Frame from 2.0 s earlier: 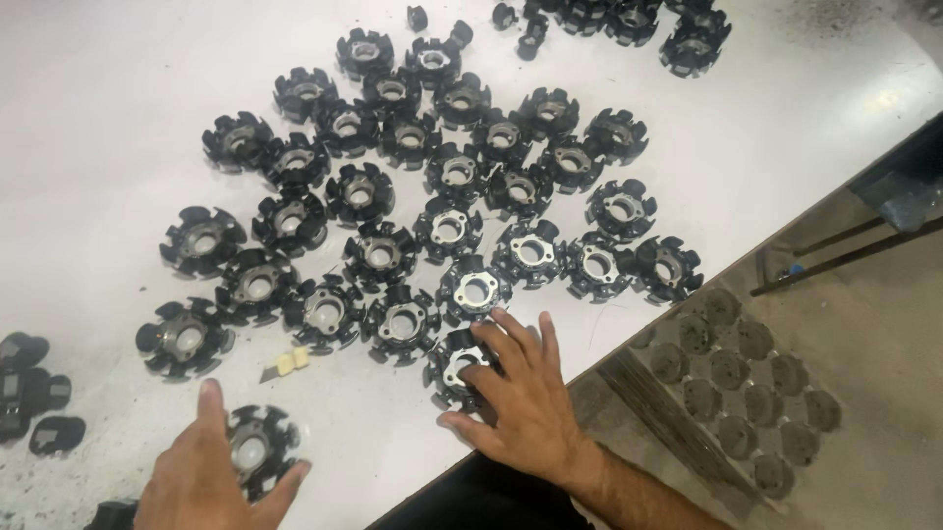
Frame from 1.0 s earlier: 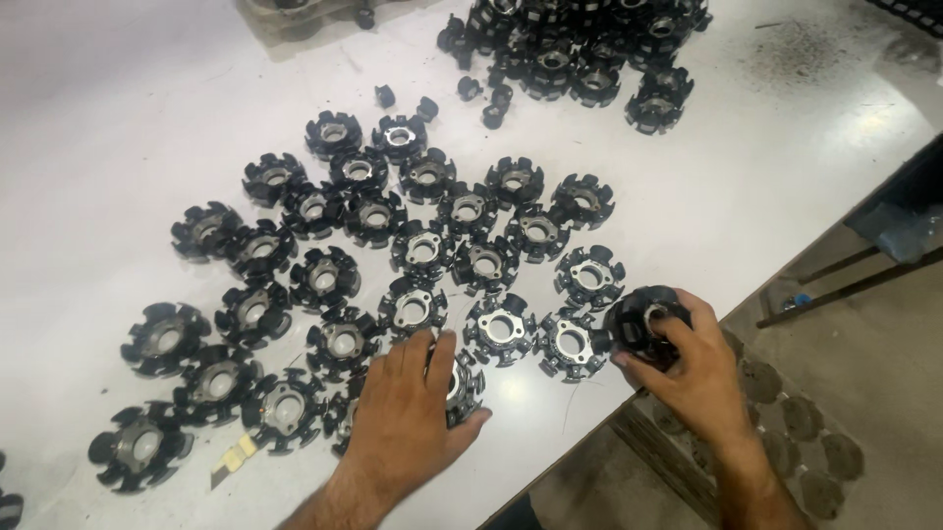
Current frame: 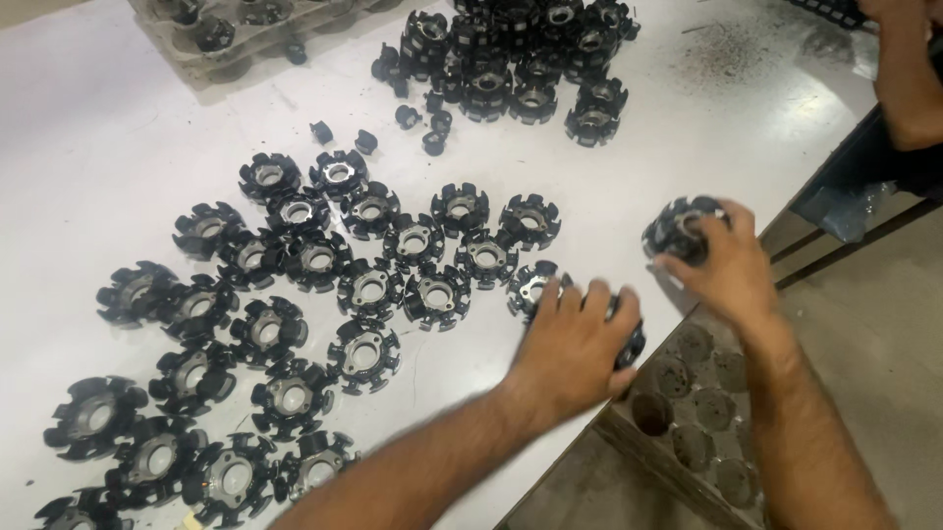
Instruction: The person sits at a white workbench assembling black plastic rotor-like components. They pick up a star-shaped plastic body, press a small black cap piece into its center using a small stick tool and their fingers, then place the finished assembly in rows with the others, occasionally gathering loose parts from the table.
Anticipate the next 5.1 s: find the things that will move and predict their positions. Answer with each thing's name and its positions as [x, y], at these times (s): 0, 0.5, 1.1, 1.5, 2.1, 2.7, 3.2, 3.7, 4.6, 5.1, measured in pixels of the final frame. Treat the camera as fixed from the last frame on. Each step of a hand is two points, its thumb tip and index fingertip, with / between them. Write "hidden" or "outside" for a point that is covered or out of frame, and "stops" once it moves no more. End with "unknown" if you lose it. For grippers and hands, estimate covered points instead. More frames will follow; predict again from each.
black star-shaped rotor: [604, 327] [653, 112] [653, 112] [653, 112] [653, 112] hidden hidden hidden hidden hidden
black star-shaped rotor: [687, 231] [714, 97] [714, 97] [714, 97] [714, 97] [714, 97] hidden hidden hidden hidden
black star-shaped rotor: [536, 290] [556, 272] [523, 213] [476, 183] [599, 268] [650, 158] [650, 158] [650, 158] [650, 158] hidden
black star-shaped rotor: [362, 355] [362, 355] [362, 355] [362, 355] [362, 355] [363, 358] [421, 386] [316, 253] [427, 287] hidden
black star-shaped rotor: [486, 258] [475, 258] [462, 258] [446, 308] [505, 300] hidden hidden hidden hidden hidden
black star-shaped rotor: [370, 290] [370, 290] [370, 290] [370, 290] [370, 290] [423, 294] [353, 202] [344, 127] [516, 266] hidden
left hand: [629, 375]/[624, 291] [520, 280]/[508, 233] [488, 300]/[461, 272] [466, 346]/[447, 316] [515, 344]/[504, 299] [386, 361]/[352, 316] [456, 433]/[425, 377] [366, 283]/[330, 251] [441, 346]/[424, 304] [369, 459]/[341, 416]
right hand: [660, 261]/[695, 227] [544, 310]/[560, 274] [517, 257]/[527, 214] [454, 220]/[466, 178] [578, 297]/[603, 260] [442, 337]/[445, 291] [356, 235]/[369, 199] [334, 168]/[348, 122] [532, 310]/[554, 273] [443, 361]/[426, 331]

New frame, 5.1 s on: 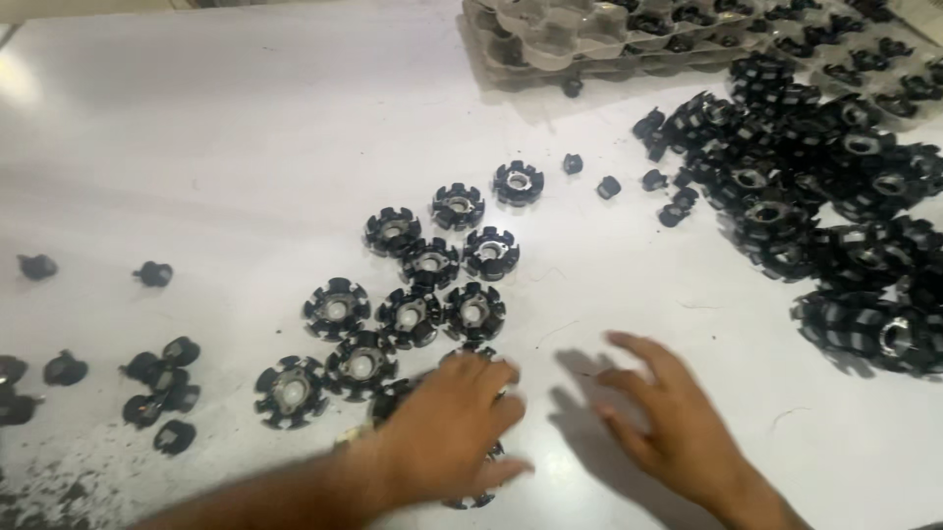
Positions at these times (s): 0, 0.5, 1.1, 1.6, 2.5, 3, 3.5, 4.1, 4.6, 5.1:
black star-shaped rotor: [471, 478] [414, 414] [432, 376] [453, 345] hidden hidden hidden hidden hidden hidden
black star-shaped rotor: [361, 365] [361, 365] [361, 365] [365, 365] [373, 366] [287, 386] [284, 324] [443, 314] hidden hidden
black star-shaped rotor: [471, 368] [493, 338] [509, 309] [520, 226] hidden hidden hidden hidden hidden hidden
black star-shaped rotor: [517, 183] [517, 183] [517, 183] [517, 183] [517, 183] [517, 183] [517, 183] [517, 183] [517, 183] [597, 207]
black star-shaped rotor: [430, 264] [430, 264] [430, 264] [430, 264] [430, 264] [380, 269] [400, 263] [550, 303] hidden hidden
left hand: [515, 470]/[502, 416] [441, 464]/[421, 435] [451, 425]/[441, 386] [467, 395]/[450, 350] [414, 404]/[389, 358] [329, 418]/[301, 387] [326, 362]/[299, 330] [460, 354]/[442, 320] [592, 227]/[581, 183] [620, 229]/[608, 186]
right hand: [607, 420]/[605, 384] [491, 382]/[495, 346] [510, 350]/[516, 322] [515, 262]/[528, 233] [536, 317]/[541, 288] [382, 313]/[391, 282] [392, 310]/[390, 269] [534, 339]/[557, 306] [742, 450]/[783, 432] [674, 491]/[703, 481]

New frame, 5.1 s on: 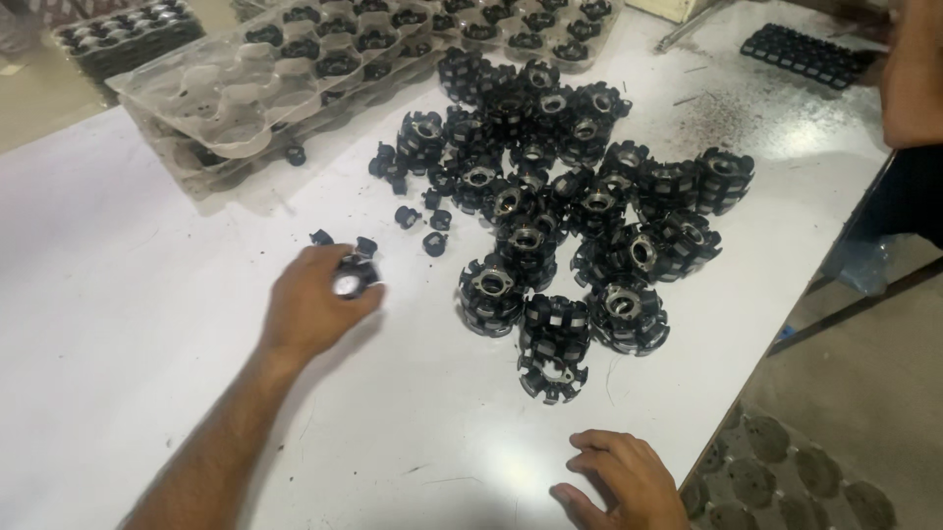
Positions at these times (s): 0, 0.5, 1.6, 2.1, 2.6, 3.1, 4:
black star-shaped rotor: [351, 275] [564, 202] hidden hidden hidden hidden hidden
left hand: [381, 286]/[352, 248] [584, 214]/[568, 183] outside outside outside outside outside
right hand: [559, 492]/[576, 466] [569, 463]/[584, 448] outside outside outside outside outside

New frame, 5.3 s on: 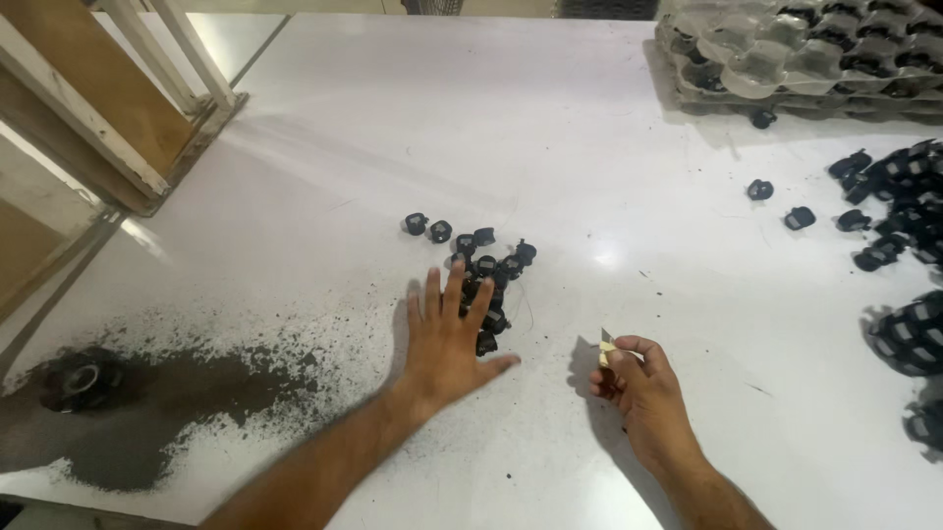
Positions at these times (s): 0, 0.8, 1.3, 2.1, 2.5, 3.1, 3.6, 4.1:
small blade with yellow taped handle: [606, 349] [580, 385] [589, 385] [577, 403] [627, 423] [595, 475] outside outside
black star-shaped rotor: hidden [44, 370] [71, 368] [526, 479] [545, 484] [527, 517] [536, 514] [534, 513]
bunch of small black caps: [483, 280] [475, 255] stops
left hand: [513, 363]/[482, 280] outside/[416, 463] [94, 360]/[53, 354] [491, 516]/[491, 438] outside/[558, 428] outside/[527, 451] outside/[527, 506] [531, 525]/[529, 504]
right hand: [615, 353]/[614, 345] [589, 403]/[598, 386] [602, 398]/[606, 375] [589, 424]/[594, 412] [640, 440]/[640, 425] [601, 492]/[606, 477] outside/[578, 529] outside/[563, 527]

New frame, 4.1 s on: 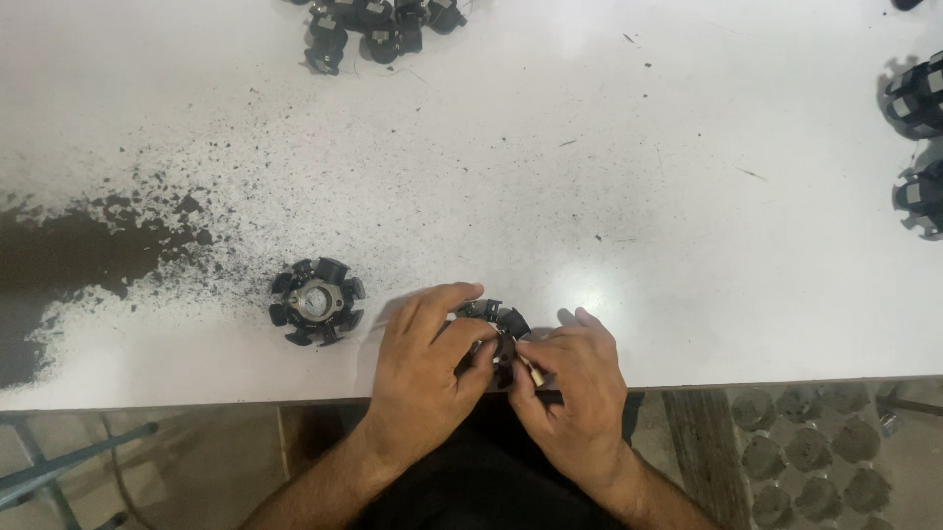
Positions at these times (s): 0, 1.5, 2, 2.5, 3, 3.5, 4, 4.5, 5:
small blade with yellow taped handle: [530, 370] [538, 364] [532, 357] [530, 357] [514, 373] [508, 373] [571, 331] [567, 334] [497, 353]
black star-shaped rotor: [315, 302] [315, 302] [315, 302] [315, 302] [315, 302] [315, 302] [315, 302] [445, 342] [441, 348]
black star-shaped rotor: [492, 342] [481, 345] [484, 346] [483, 348] [490, 358] [487, 358] [537, 322] [632, 248] [632, 248]
left hand: [491, 347]/[487, 329] [480, 348]/[468, 332] [478, 331]/[469, 318] [471, 344]/[470, 332] [479, 346]/[475, 328] [464, 357]/[462, 347] [399, 351]/[349, 314] [487, 382]/[445, 313] [404, 378]/[387, 373]
right hand: [517, 365]/[525, 345] [524, 365]/[535, 345] [515, 350]/[528, 336] [510, 349]/[521, 335] [501, 371]/[512, 359] [499, 377]/[507, 368] [552, 325]/[558, 312] [565, 348]/[583, 335] [482, 354]/[487, 337]

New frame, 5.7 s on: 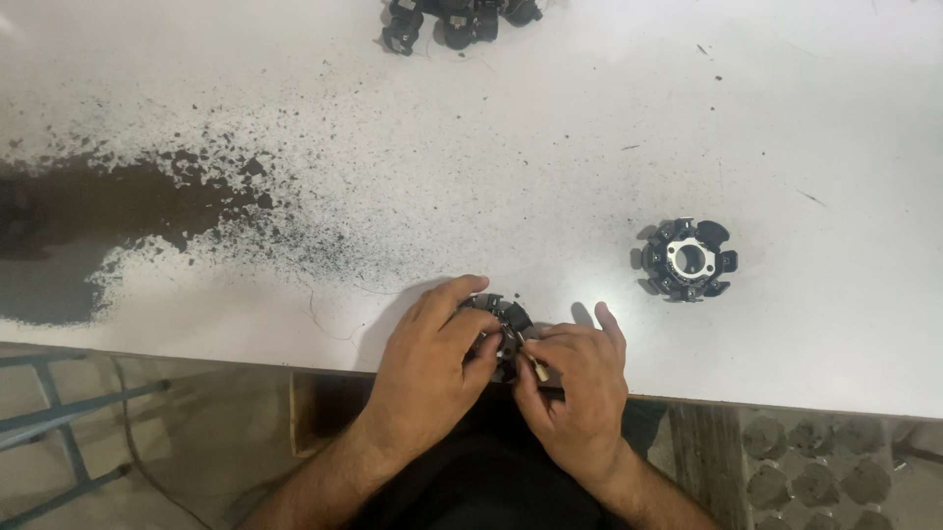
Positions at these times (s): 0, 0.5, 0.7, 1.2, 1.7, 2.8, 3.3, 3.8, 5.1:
small blade with yellow taped handle: [535, 362] [532, 362] [534, 362] [531, 359] [542, 352] [528, 369] [529, 368] [542, 342] [628, 336]
black star-shaped rotor: [494, 336] [494, 335] [497, 334] [499, 333] [495, 339] [508, 345] [505, 350] [524, 345] [691, 265]
black star-shaped rotor: [12, 213] [12, 213] [12, 213] [12, 213] [12, 213] hidden hidden hidden [368, 310]
left hand: [494, 344]/[488, 323] [504, 343]/[495, 329] [498, 340]/[487, 335] [495, 338]/[492, 329] [494, 342]/[481, 316] [490, 345]/[492, 323] [481, 356]/[481, 341] [500, 377]/[497, 361] [402, 386]/[396, 235]
right hand: [524, 360]/[533, 343] [519, 355]/[526, 343] [519, 358]/[527, 343] [519, 353]/[525, 345] [529, 343]/[540, 331] [517, 370]/[530, 357] [517, 368]/[526, 359] [542, 350]/[547, 338] [625, 343]/[642, 323]

